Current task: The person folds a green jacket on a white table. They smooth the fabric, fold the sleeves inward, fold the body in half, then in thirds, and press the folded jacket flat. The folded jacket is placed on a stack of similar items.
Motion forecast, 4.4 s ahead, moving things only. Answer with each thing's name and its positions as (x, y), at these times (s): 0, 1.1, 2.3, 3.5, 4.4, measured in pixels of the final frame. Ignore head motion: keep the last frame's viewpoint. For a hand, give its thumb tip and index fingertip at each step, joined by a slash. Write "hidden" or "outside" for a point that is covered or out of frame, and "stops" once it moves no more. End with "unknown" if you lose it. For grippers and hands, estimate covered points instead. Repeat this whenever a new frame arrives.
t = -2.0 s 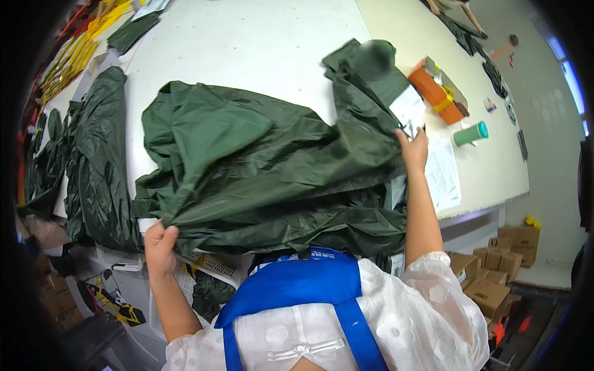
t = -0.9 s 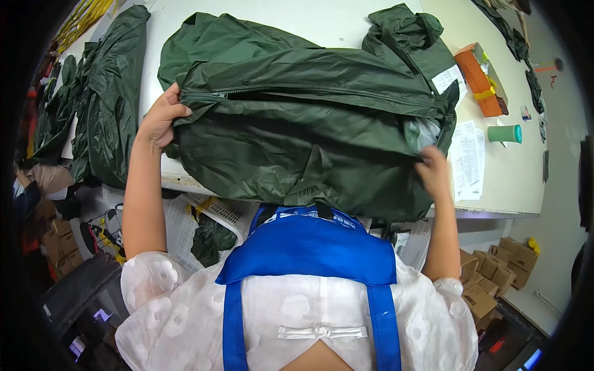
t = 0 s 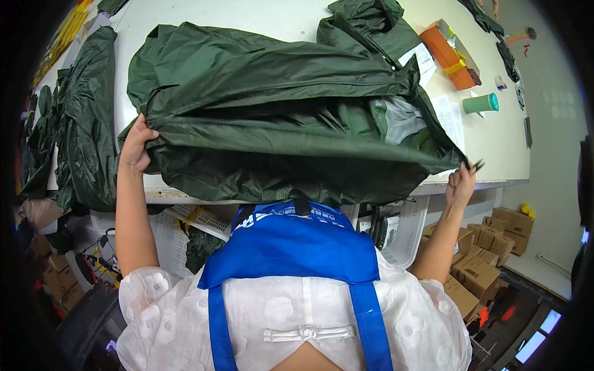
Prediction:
dark green jacket: (288, 116) (289, 119) (246, 124) (283, 124) (283, 117)
small thread snips: (476, 167) hidden (199, 100) (413, 130) (419, 132)
left hand: (156, 135)/(162, 105) (159, 141)/(164, 111) (166, 115)/(174, 105) (328, 132)/(333, 116) (326, 134)/(322, 122)
right hand: (461, 164)/(464, 160) (425, 194)/(425, 192) (189, 120)/(205, 122) (398, 132)/(404, 133) (407, 129)/(409, 128)

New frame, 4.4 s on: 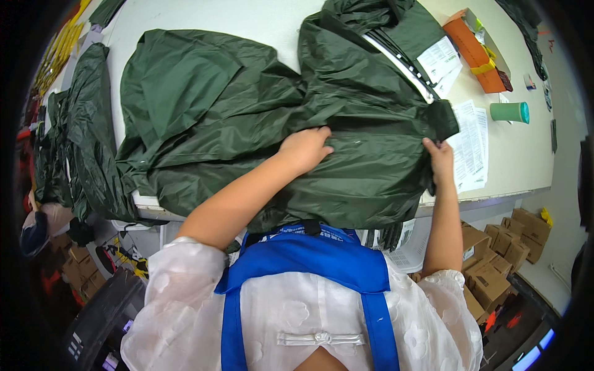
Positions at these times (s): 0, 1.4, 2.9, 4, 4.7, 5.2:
dark green jacket: (283, 130) (263, 130) (220, 161) (196, 175) (201, 175) (238, 138)
small thread snips: (438, 144) (312, 106) (211, 232) (228, 223) (232, 215) (212, 198)
left hand: (329, 151)/(325, 137) (231, 114)/(224, 111) (191, 156)/(180, 148) (201, 227)/(191, 223) (214, 222)/(194, 216) (161, 175)/(161, 164)
right hand: (424, 140)/(427, 138) (309, 122)/(316, 117) (213, 221)/(209, 216) (228, 218)/(216, 216) (227, 221)/(216, 210) (313, 180)/(304, 172)

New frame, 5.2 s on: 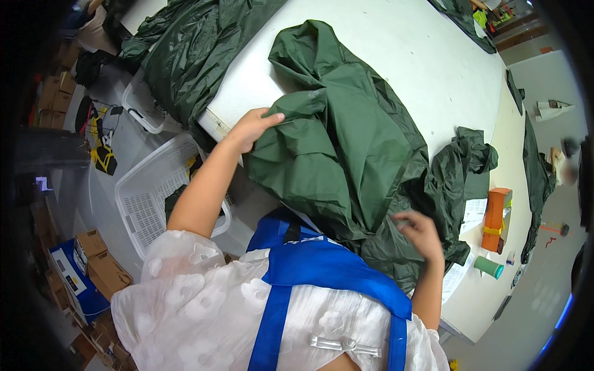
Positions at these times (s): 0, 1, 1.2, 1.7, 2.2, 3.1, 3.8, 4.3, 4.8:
dark green jacket: (371, 162) (356, 176) (353, 180) (356, 162) (359, 168) (353, 168) (366, 147) (348, 151) (345, 148)
small thread snips: (370, 192) (382, 145) (381, 153) (371, 172) (384, 162) hidden (483, 203) (373, 286) (368, 291)
left hand: (284, 119)/(277, 108) (327, 169)/(336, 154) (325, 171)/(336, 150) (330, 167)/(332, 140) (322, 175)/(326, 141) (317, 122)/(317, 94) (244, 3)/(224, 13) (211, 120)/(196, 109) (185, 86)/(195, 78)
right hand: (400, 228)/(396, 219) (360, 144)/(348, 135) (355, 158)/(348, 147) (360, 180)/(370, 163) (371, 167)/(380, 153) (456, 199)/(464, 200) (500, 202)/(498, 199) (376, 283)/(370, 278) (365, 287)/(362, 284)

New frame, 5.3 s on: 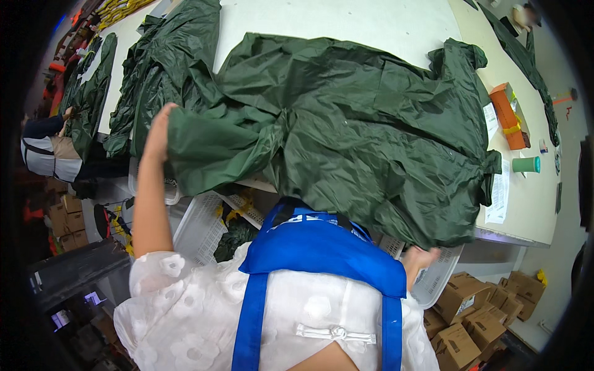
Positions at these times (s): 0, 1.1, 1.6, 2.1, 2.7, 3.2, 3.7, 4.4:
dark green jacket: (339, 130) (363, 144) (348, 115) (355, 23) (357, 74) (361, 71) (370, 59) (355, 76)
small thread snips: hidden (477, 202) (553, 260) hidden hidden hidden (517, 165) (503, 173)
left hand: (175, 108)/(183, 111) (189, 120)/(186, 100) (104, 103)/(106, 93) unknown
right hand: (438, 245)/(440, 240) (489, 201)/(490, 194) (564, 259)/(568, 252) unknown

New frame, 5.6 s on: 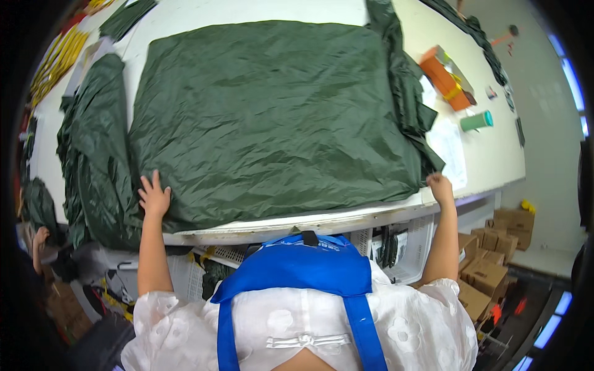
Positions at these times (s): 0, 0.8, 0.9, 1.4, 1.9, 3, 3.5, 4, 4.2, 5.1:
dark green jacket: (278, 121) (353, 125) (356, 129) (367, 126) (361, 127) (366, 147) (355, 131) (342, 130) (327, 137) (322, 155)
small thread snips: hidden hidden hidden hidden (441, 183) hidden hidden hidden hidden (389, 168)
left hand: (171, 188)/(158, 170) (281, 189)/(276, 162) (326, 194)/(327, 178) (396, 200)/(373, 170) (406, 175)/(394, 165) (382, 228)/(392, 208) (376, 198)/(374, 201) (370, 222)/(365, 224) (312, 224)/(310, 205) (354, 221)/(337, 201)
right hand: (426, 178)/(430, 179) (445, 147)/(451, 145) (447, 160)/(452, 159) (444, 176)/(444, 174) (437, 182)/(436, 180) (460, 236)/(452, 231) (438, 164)/(440, 147) (431, 151)/(434, 151) (433, 147)/(436, 141) (370, 186)/(374, 180)

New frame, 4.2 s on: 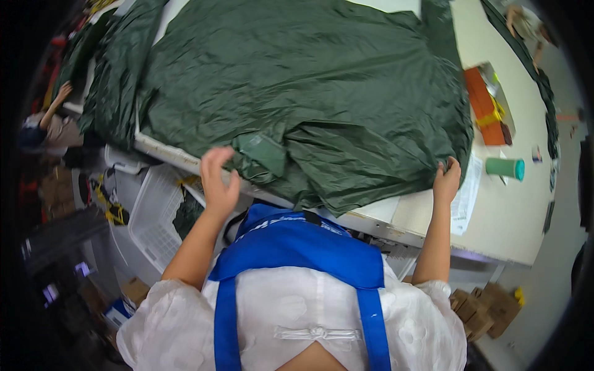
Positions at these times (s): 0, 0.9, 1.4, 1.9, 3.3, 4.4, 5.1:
dark green jacket: (311, 102) (266, 105) (259, 102) (259, 98) (281, 93) (273, 98) (268, 92)
small thread snips: hidden (315, 134) (321, 129) (327, 142) (398, 150) hidden hidden
left hand: (236, 173)/(234, 151) (260, 183)/(256, 154) (267, 169)/(269, 139) (264, 178)/(274, 149) (205, 104)/(201, 98) (179, 117)/(183, 117) (176, 110)/(170, 98)
right hand: (437, 162)/(443, 156) (285, 148)/(295, 143) (304, 134)/(301, 130) (304, 139)/(310, 134) (390, 153)/(396, 138) (329, 184)/(338, 165) (333, 190)/(339, 170)

